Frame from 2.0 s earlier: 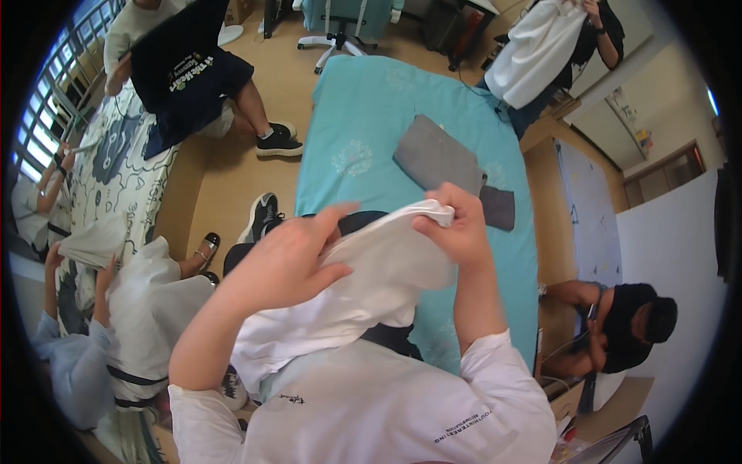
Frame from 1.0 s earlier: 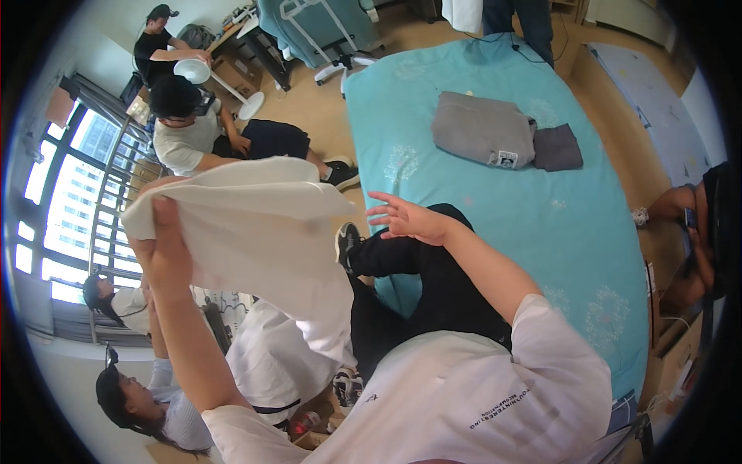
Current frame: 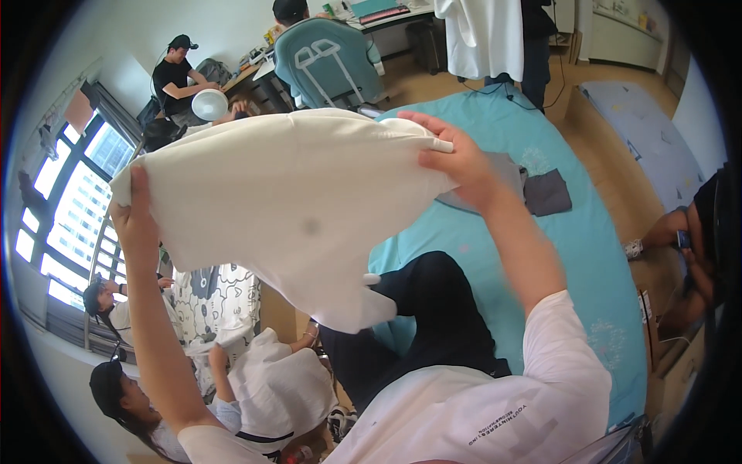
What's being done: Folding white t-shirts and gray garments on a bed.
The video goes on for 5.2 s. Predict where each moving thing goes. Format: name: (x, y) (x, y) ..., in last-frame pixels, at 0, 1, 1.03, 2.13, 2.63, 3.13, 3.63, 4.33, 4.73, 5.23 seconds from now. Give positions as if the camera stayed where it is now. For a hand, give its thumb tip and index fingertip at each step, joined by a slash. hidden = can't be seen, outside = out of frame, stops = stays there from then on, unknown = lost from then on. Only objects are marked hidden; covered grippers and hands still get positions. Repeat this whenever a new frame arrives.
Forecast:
white t-shirt: (296, 197) (397, 112) (401, 112) (502, 178) (487, 300) (466, 322) (459, 313) (457, 308) (456, 311) (447, 317)
left hand: (136, 169)/(149, 167) (261, 104)/(275, 118) (260, 101)/(277, 111) (357, 201)/(359, 197) (426, 357)/(427, 348) (388, 390)/(402, 377) (385, 394)/(399, 380) (387, 390)/(399, 375) (385, 391)/(399, 375) (376, 379)/(389, 362)
right hand: (415, 157)/(398, 124) outside outside (661, 210)/(649, 181) (552, 372)/(552, 368) (524, 412)/(524, 404) (461, 236)/(476, 236) (452, 222)/(456, 226) (447, 240)/(454, 231) (445, 370)/(440, 346)

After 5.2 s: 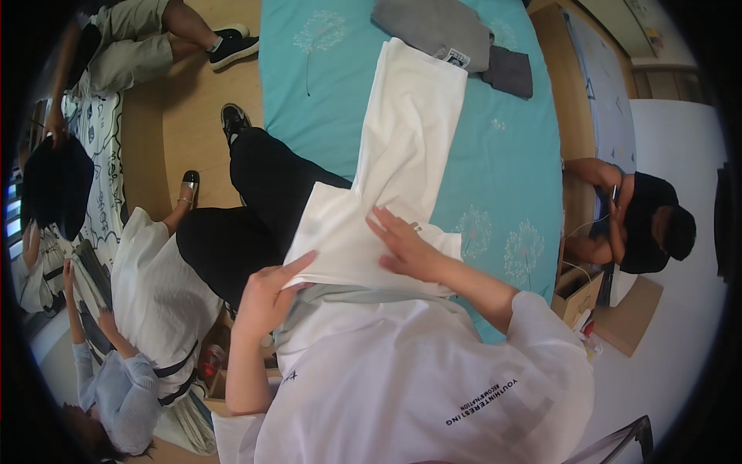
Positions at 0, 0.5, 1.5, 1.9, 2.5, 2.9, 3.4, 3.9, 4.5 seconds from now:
white t-shirt: (388, 186) (341, 188) (322, 197) (305, 173) (293, 182) (290, 186) (274, 205) (281, 197) (271, 205)
left hand: (297, 284)/(312, 257) (205, 231)/(226, 223) (218, 207)/(215, 199) (231, 191)/(196, 181) (296, 263)/(297, 241) (281, 284)/(259, 267) (245, 308)/(213, 282) (275, 299)/(267, 294) (282, 307)/(286, 297)
right hand: (380, 257)/(370, 221) (318, 301)/(297, 252) (376, 271)/(363, 240) (342, 281)/(314, 244) (312, 210)/(312, 201) (312, 259)/(302, 237) (312, 262)/(297, 242) (321, 284)/(299, 269) (290, 265)/(256, 244)

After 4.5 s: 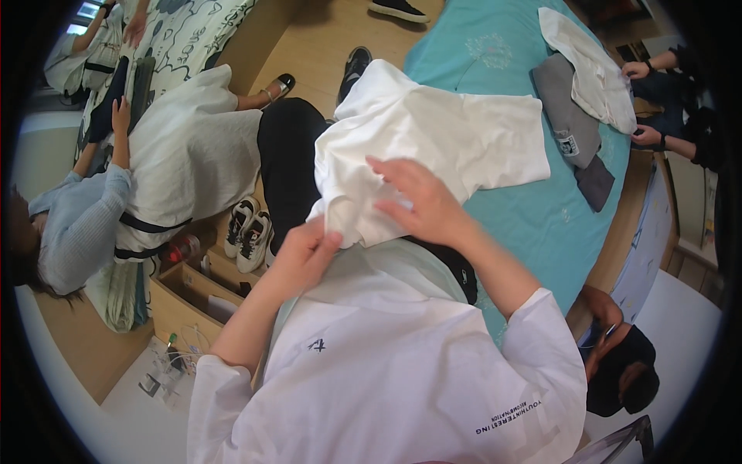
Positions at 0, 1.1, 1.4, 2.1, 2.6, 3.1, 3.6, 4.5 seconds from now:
white t-shirt: (406, 142) (415, 166) (410, 158) (424, 151) (429, 139) (425, 135) (419, 147) (419, 149)
left hand: (340, 237)/(345, 231) (376, 272)/(373, 229) (377, 235)/(370, 209) (340, 233)/(363, 231) (323, 234)/(335, 225) (368, 148)/(374, 149) (343, 218)/(352, 174) (360, 92)/(356, 71)
right hand: (383, 203)/(372, 162) (332, 157)/(343, 140) (344, 154)/(347, 142) (315, 113)/(316, 96) (381, 202)/(377, 167) (390, 184)/(391, 155) (378, 72)/(396, 80) (385, 65)/(382, 57)

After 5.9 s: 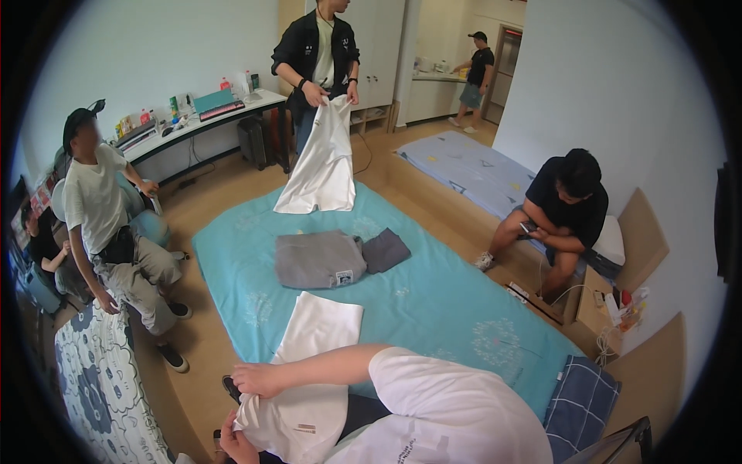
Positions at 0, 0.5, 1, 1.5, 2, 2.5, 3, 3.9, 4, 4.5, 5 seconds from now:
white t-shirt: (307, 389) (307, 388) (303, 392) (292, 403) (295, 394) (303, 396) (308, 400) (304, 401) (307, 402) (301, 394) (300, 392)
left hand: (237, 427)/(234, 418) (235, 430)/(234, 424) (246, 431)/(233, 416) (244, 426)/(249, 426) (258, 435)/(257, 428) (289, 452)/(285, 440) (277, 433)/(290, 430) (295, 438)/(285, 436) (304, 434)/(291, 429) (300, 435)/(294, 431) (305, 444)/(302, 441)
right hand: (256, 397)/(251, 392) (260, 396)/(258, 388) (274, 386)/(266, 379) (266, 384)/(267, 377) (290, 382)/(286, 375) (316, 391)/(311, 388) (284, 391)/(288, 387) (279, 391)/(278, 385) (288, 402)/(280, 391) (302, 397)/(291, 392) (312, 395)/(304, 397)

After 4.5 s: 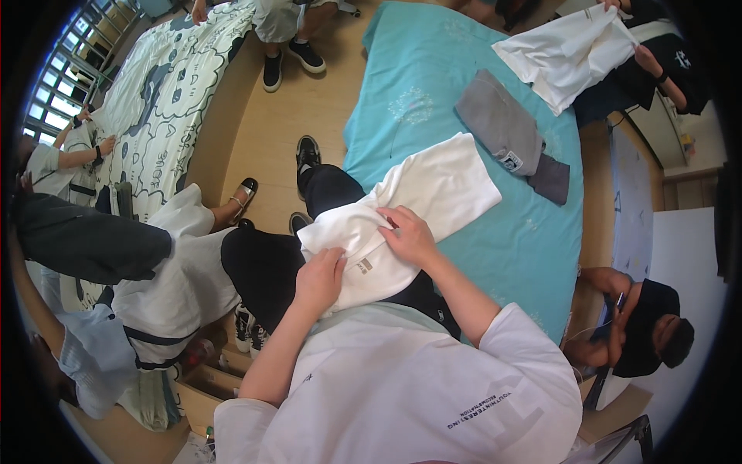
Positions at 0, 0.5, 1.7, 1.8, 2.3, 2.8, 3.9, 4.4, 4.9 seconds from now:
white t-shirt: (388, 226) (389, 222) (396, 218) (399, 222) (398, 223) (399, 221) (458, 198) (459, 192) (446, 185)
left hand: (344, 263)/(342, 253) (338, 275)/(339, 268) (321, 242)/(327, 242) (320, 239)/(328, 243) (288, 252)/(305, 242) (274, 267)/(297, 256) (386, 204)/(384, 175) (431, 196)/(428, 186) (417, 177)/(404, 169)
right hand: (385, 229)/(380, 214) (395, 235)/(386, 230) (360, 198)/(368, 197) (354, 197)/(359, 186) (323, 255)/(324, 219) (302, 306)/(311, 249) (458, 192)/(435, 179) (481, 184)/(462, 175) (471, 166)/(453, 164)

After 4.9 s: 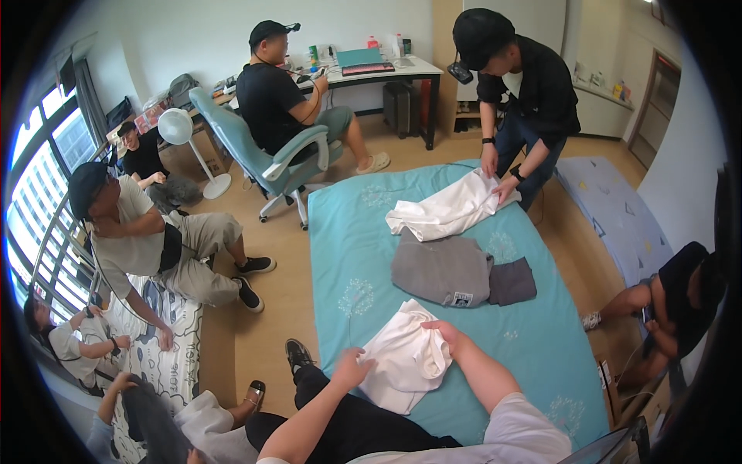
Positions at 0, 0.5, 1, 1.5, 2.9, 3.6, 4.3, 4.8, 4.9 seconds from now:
left hand: (375, 359)/(364, 355) outside unknown
right hand: (422, 326)/(409, 329) (422, 324)/(413, 329) (426, 339)/(441, 324) (441, 357)/(443, 352) (461, 344)/(474, 340) (426, 344)/(432, 335) (422, 348)/(429, 339) (423, 351)/(430, 342) (425, 352)/(431, 344)

